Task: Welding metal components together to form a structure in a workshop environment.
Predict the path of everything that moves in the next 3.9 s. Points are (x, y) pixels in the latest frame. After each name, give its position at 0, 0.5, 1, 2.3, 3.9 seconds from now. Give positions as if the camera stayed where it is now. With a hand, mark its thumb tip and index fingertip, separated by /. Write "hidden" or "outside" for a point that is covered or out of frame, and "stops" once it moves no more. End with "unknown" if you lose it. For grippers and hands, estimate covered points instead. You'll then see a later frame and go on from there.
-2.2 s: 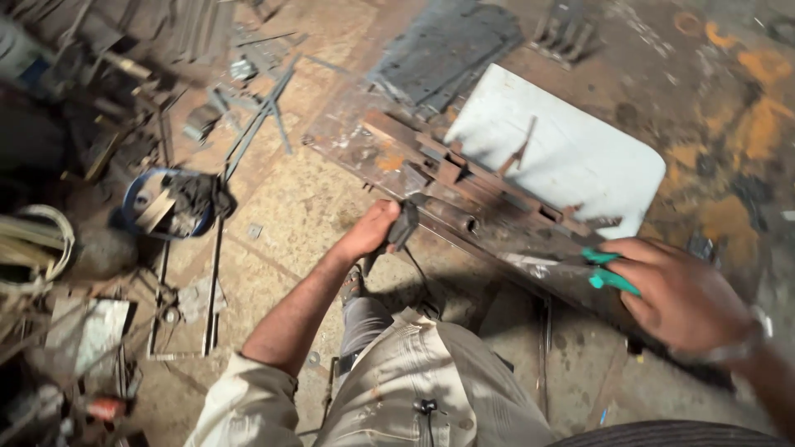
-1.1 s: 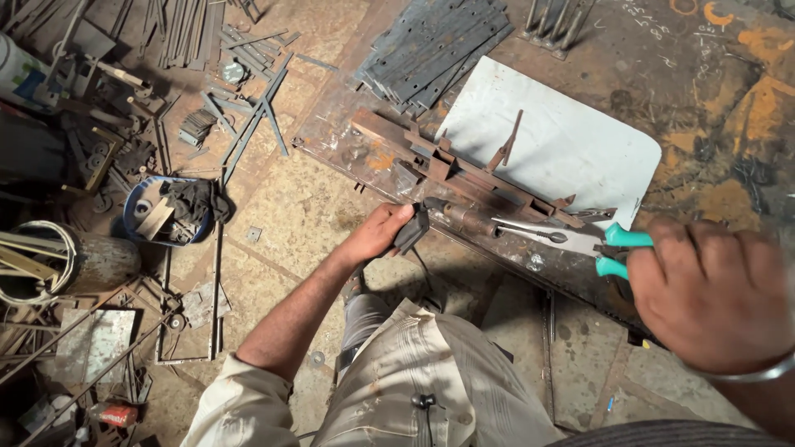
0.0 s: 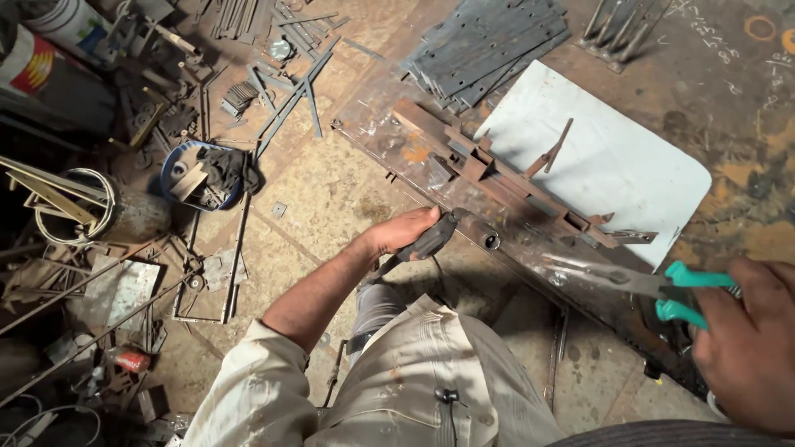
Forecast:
MIG welding torch: (445, 226) (451, 221) (454, 218) (460, 209) (458, 220)
green-handled long-nose pliers: (658, 288) (649, 281) (645, 282) (641, 293) (647, 289)
left hand: (436, 207)/(438, 235) (438, 204)/(436, 238) (439, 204)/(432, 240) (443, 214)/(429, 204) (446, 203)/(440, 242)
right hand: (716, 323)/(701, 274) (717, 308)/(719, 272) (718, 310)/(731, 275) (681, 336)/(682, 329) (729, 307)/(725, 248)

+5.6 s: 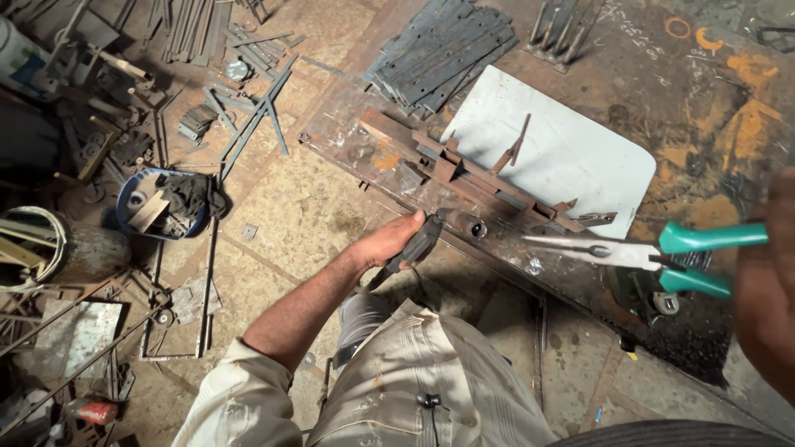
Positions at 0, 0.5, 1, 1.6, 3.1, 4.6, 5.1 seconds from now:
MIG welding torch: (431, 227) (440, 230) (445, 222) (444, 222) (448, 209) (439, 217) (441, 212)
green-handled long-nose pliers: hidden hidden (625, 251) (612, 246) (648, 274) hidden hidden
left hand: (420, 211)/(425, 246) (428, 213)/(431, 251) (432, 209)/(432, 246) (431, 209)/(427, 247) (429, 211)/(418, 212) (421, 209)/(426, 241) (423, 206)/(425, 236)

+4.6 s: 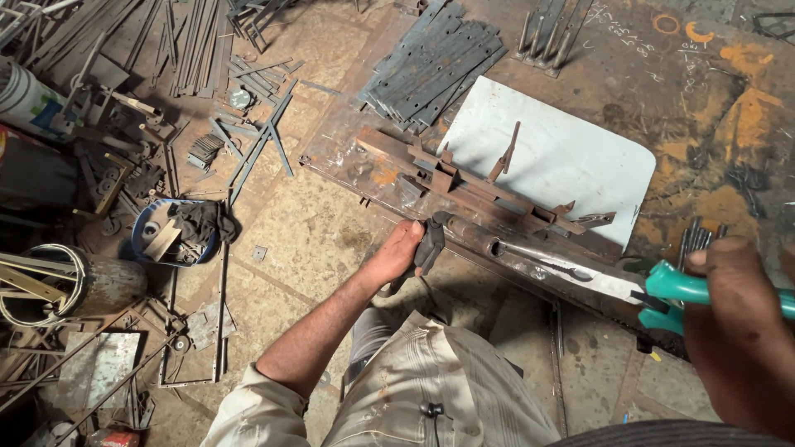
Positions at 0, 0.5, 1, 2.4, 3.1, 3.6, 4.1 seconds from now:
MIG welding torch: (437, 230) (439, 225) (445, 221) (440, 206) (441, 204) (430, 239) (430, 236)
green-handled long-nose pliers: hidden hidden (638, 271) (634, 264) (624, 253) (632, 273) (581, 253)
left hand: (418, 223)/(427, 254) (420, 220)/(425, 250) (427, 219)/(428, 244) (428, 216)/(411, 210) (428, 219)/(412, 215) (415, 221)/(425, 238) (416, 221)/(429, 252)

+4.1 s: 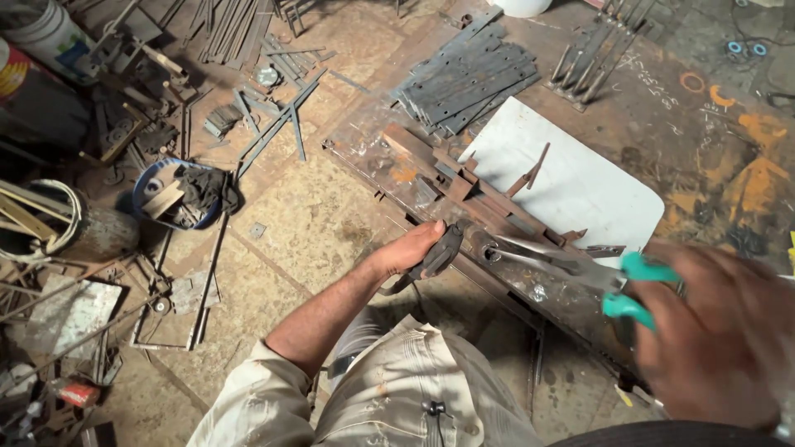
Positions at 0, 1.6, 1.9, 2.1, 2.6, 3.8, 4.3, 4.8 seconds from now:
MIG welding torch: (451, 238) (458, 230) (440, 224) (413, 230) (354, 222) (354, 171) (563, 380) outside
green-handled long-nose pliers: (615, 281) (613, 288) (613, 274) (574, 267) (538, 220) (481, 237) (510, 229) (510, 229)
left hand: (441, 220)/(446, 253) (447, 216)/(442, 250) (424, 215)/(422, 244) (401, 220)/(401, 246) (345, 215)/(347, 245) (340, 162)/(346, 181) (539, 325)/(548, 301) (536, 270)/(533, 255)
right hand: (642, 309)/(641, 280) (692, 321)/(712, 292) (699, 317)/(688, 279) (627, 286)/(624, 258) (566, 223)/(571, 201) (474, 249)/(490, 247) (521, 348)/(513, 332) outside

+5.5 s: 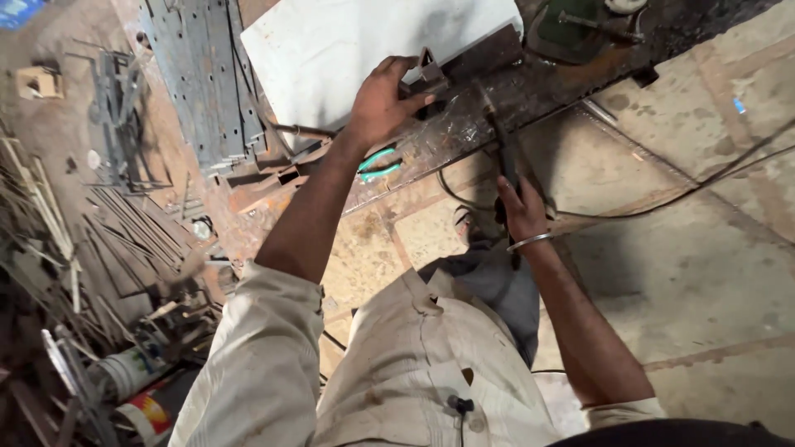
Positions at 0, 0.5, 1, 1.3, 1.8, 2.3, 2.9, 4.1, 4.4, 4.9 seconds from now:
MIG welding torch: (504, 149) (493, 153) (484, 128) (478, 129) (480, 128) (659, 170) (596, 109) (594, 95) (597, 104) (627, 102)
left hand: (429, 99)/(415, 61) (433, 69)/(406, 68) (431, 72)/(422, 62) (431, 75)/(426, 59) (431, 75)/(420, 57) (411, 98)/(394, 85) (407, 78)/(383, 63) (413, 94)/(400, 78) (435, 96)/(420, 82) (441, 103)/(422, 90)
right hand: (501, 181)/(504, 184) (492, 183)/(504, 178) (490, 149)/(484, 173) (483, 151)/(479, 176) (481, 152)/(479, 176) (648, 187)/(627, 192) (594, 131)/(592, 128) (579, 95)/(570, 103) (577, 101)/(578, 105) (594, 102)/(596, 104)

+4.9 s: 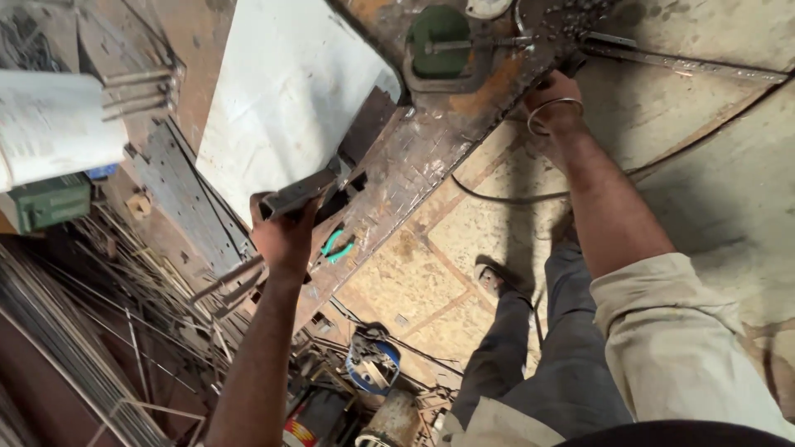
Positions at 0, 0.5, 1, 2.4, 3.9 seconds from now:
MIG welding torch: (565, 67) (532, 100) (613, 187) (452, 187) (418, 181)
left hand: (317, 200)/(296, 198) (317, 195)/(297, 196) (330, 177)/(295, 164) (335, 193)/(312, 174) (362, 150)/(352, 142)
right hand: (525, 86)/(533, 83) (526, 107)/(543, 96) (577, 213)/(586, 203) (457, 214)/(467, 212) (418, 206)/(447, 212)

